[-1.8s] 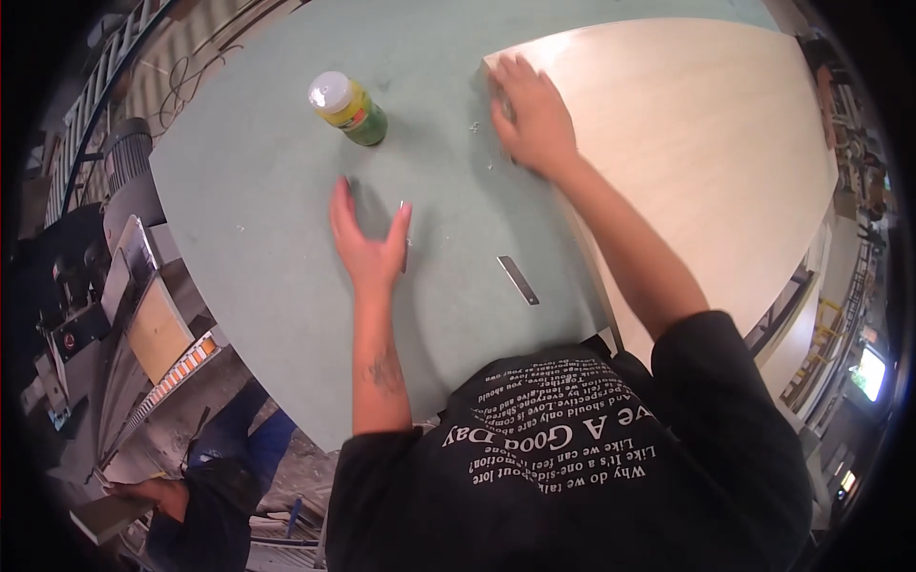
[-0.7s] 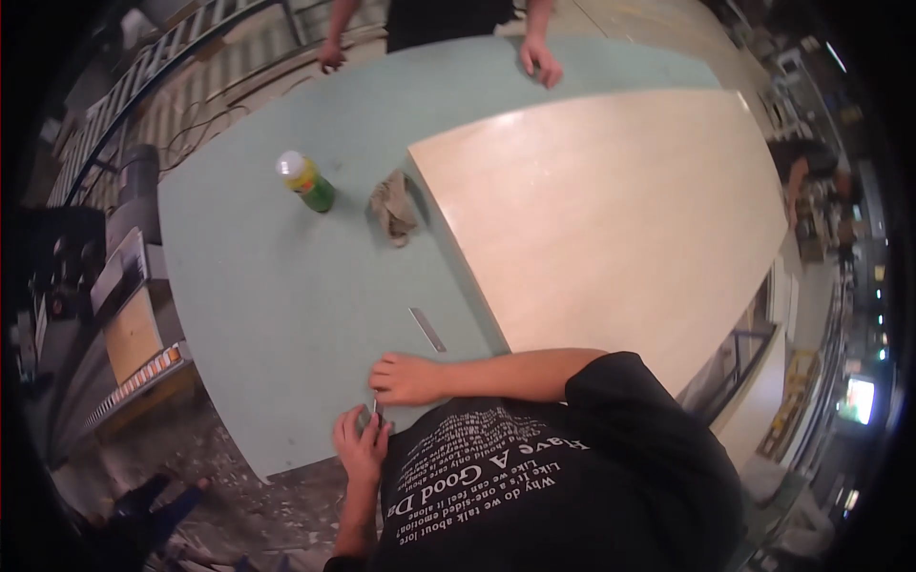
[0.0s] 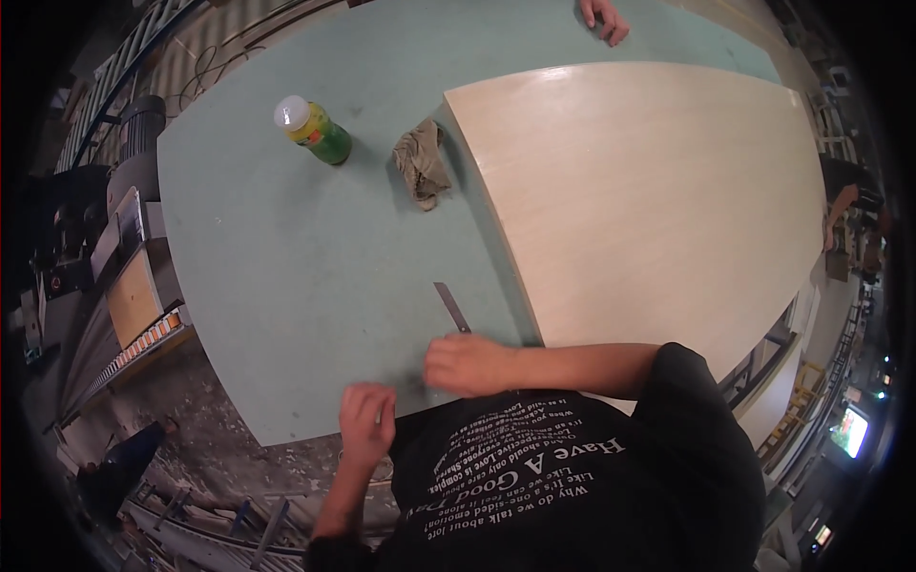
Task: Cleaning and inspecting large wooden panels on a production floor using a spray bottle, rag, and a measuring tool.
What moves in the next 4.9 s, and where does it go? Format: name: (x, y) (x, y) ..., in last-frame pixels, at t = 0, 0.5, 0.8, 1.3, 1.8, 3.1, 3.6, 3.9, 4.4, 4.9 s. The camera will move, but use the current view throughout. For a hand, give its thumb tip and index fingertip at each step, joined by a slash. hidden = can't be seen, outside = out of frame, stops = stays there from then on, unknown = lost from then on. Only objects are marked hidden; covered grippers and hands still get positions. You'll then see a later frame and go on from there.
long steel snap-off blade: (412, 225) (451, 86) (451, 93) (453, 92) (451, 94) (454, 94) (457, 97) (458, 99) (463, 116) (447, 93)
left hand: (392, 396)/(391, 392) (438, 85)/(418, 91) (438, 98)/(419, 110) (440, 96)/(422, 110) (438, 98)/(421, 113) (442, 100)/(424, 113) (445, 103)/(428, 116) (447, 105)/(430, 118) (451, 119)/(434, 134) (436, 97)/(419, 111)
right hand: (446, 385)/(443, 379) (469, 86)/(478, 84) (468, 87)/(478, 85) (469, 85)/(478, 85) (468, 86)/(477, 86) (473, 88)/(482, 87) (475, 89)/(483, 87) (476, 92)/(485, 89) (480, 109)/(488, 102) (467, 85)/(476, 83)

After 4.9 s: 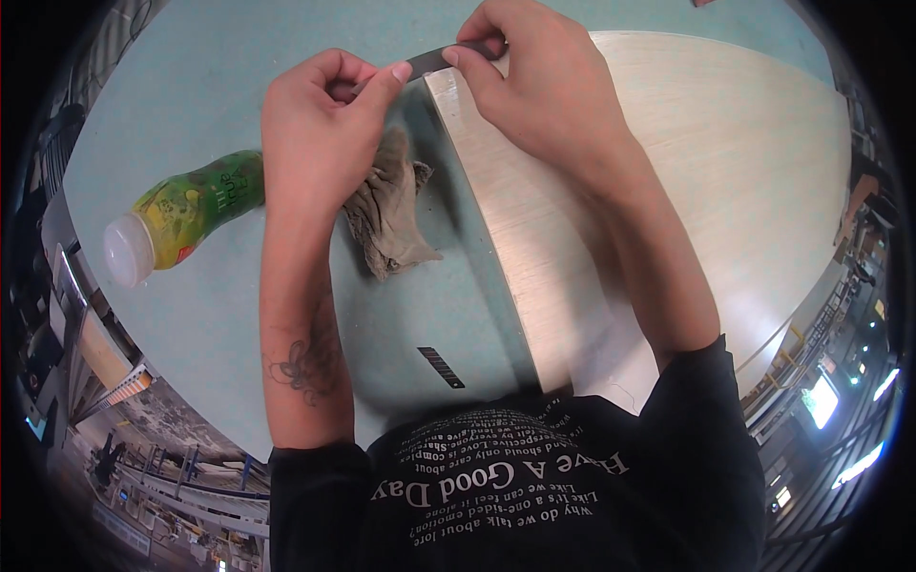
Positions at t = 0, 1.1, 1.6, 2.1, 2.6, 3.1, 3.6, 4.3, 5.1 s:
long steel snap-off blade: (426, 61) (429, 75) (432, 79) (443, 55) (439, 54) (446, 59) (437, 54) (433, 62) (485, 30)
left hand: (406, 69)/(377, 91) (405, 82)/(381, 107) (409, 86)/(383, 113) (415, 56)/(383, 77) (416, 62)/(381, 83) (423, 69)/(390, 87) (412, 62)/(379, 81) (407, 68)/(376, 90) (440, 70)/(441, 98)
right hand: (467, 49)/(486, 45) (464, 64)/(481, 55) (469, 71)/(486, 61) (482, 49)/(499, 47) (481, 47)/(499, 45) (480, 47)/(498, 44) (476, 41)/(495, 38) (471, 48)/(489, 46) (466, 85)/(464, 63)

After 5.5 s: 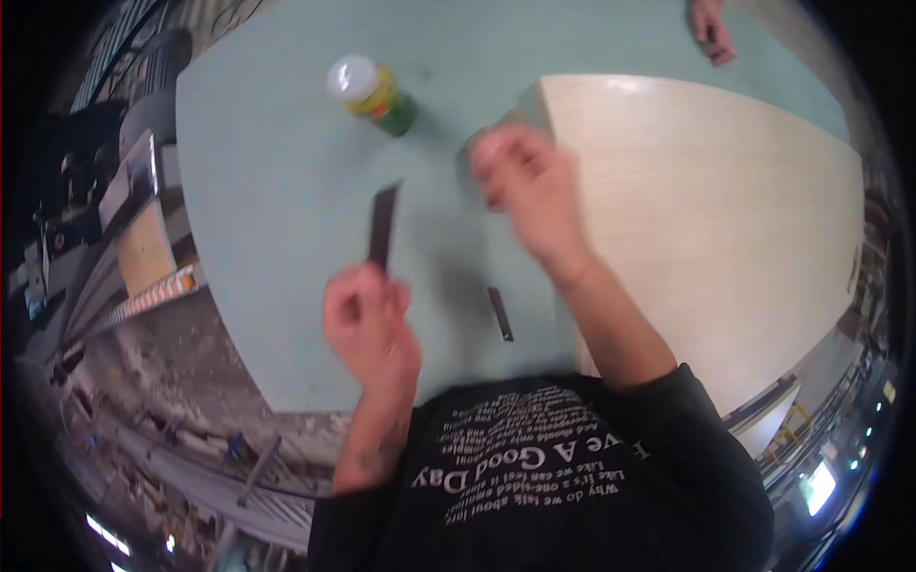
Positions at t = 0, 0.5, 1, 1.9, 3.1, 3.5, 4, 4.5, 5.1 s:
long steel snap-off blade: (382, 233) (655, 126) (667, 63) (668, 65) (537, 53) (558, 39) (502, 76) (569, 203) (664, 207)
left hand: (361, 273)/(367, 290) (553, 172)/(543, 152) (573, 152)/(549, 107) (584, 148)/(562, 103) (561, 152)/(553, 123) (547, 157)/(539, 138) (554, 139)/(540, 123) (386, 296)/(373, 288) (531, 77)/(519, 74)
right hand: (468, 173)/(461, 166) (650, 128)/(648, 139) (687, 75)/(696, 80) (693, 76)/(701, 79) (577, 85)/(589, 80) (596, 62)/(608, 75) (544, 95)/(547, 116) (572, 215)/(574, 232) (659, 208)/(647, 223)

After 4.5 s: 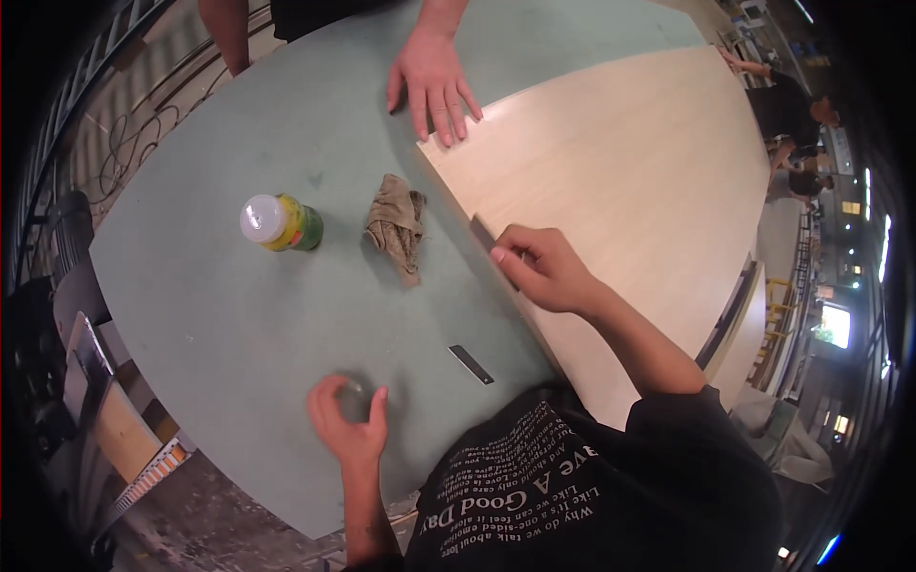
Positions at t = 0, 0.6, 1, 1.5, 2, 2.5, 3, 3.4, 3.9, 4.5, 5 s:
long steel snap-off blade: (491, 243) (570, 206) (537, 112) (474, 101) (388, 160) (530, 222) (431, 388) stops
left hand: (371, 382)/(357, 380) (419, 143)/(407, 144) (417, 161)/(405, 155) (421, 186)/(420, 167) (399, 195)/(400, 190) (388, 138)/(374, 148) (403, 381)/(393, 356) (555, 405)/(549, 397) (564, 400)/(565, 387) (565, 425)/(577, 387) (528, 431)/(510, 411)
right hand: (497, 250)/(504, 263) (566, 208)/(561, 225) (534, 127)/(542, 138) (492, 109)/(496, 107) (415, 152)/(426, 152) (534, 223)/(534, 239) (608, 357)/(628, 335) (634, 371)/(668, 363) (673, 345)/(657, 336) (721, 280)/(739, 279) (718, 302)/(700, 289)

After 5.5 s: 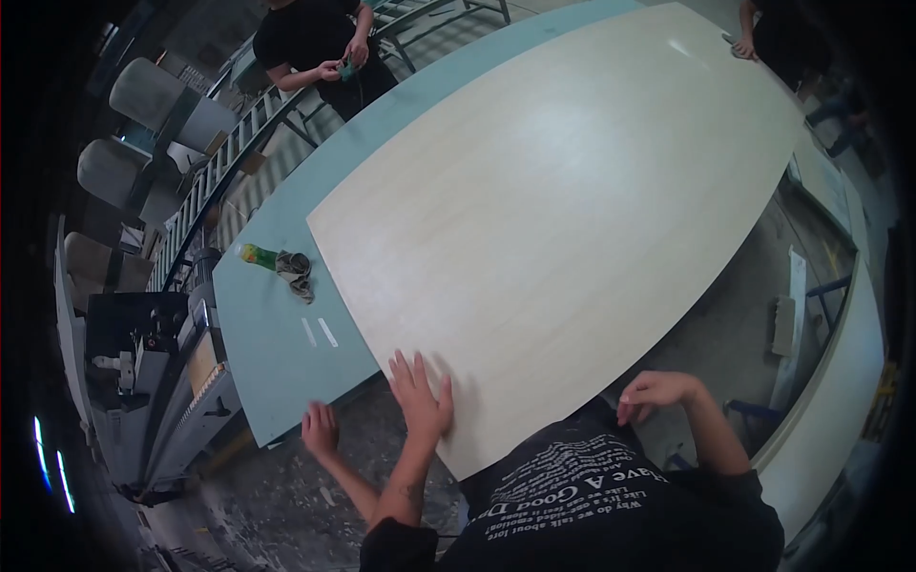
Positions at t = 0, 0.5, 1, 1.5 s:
left hand: (446, 379)/(417, 355) (427, 297)/(402, 283) (403, 464)/(388, 457) (396, 379)/(383, 343)
right hand: (621, 402)/(620, 419) (629, 382)/(610, 379) (654, 318)/(626, 311) (604, 371)/(586, 367)

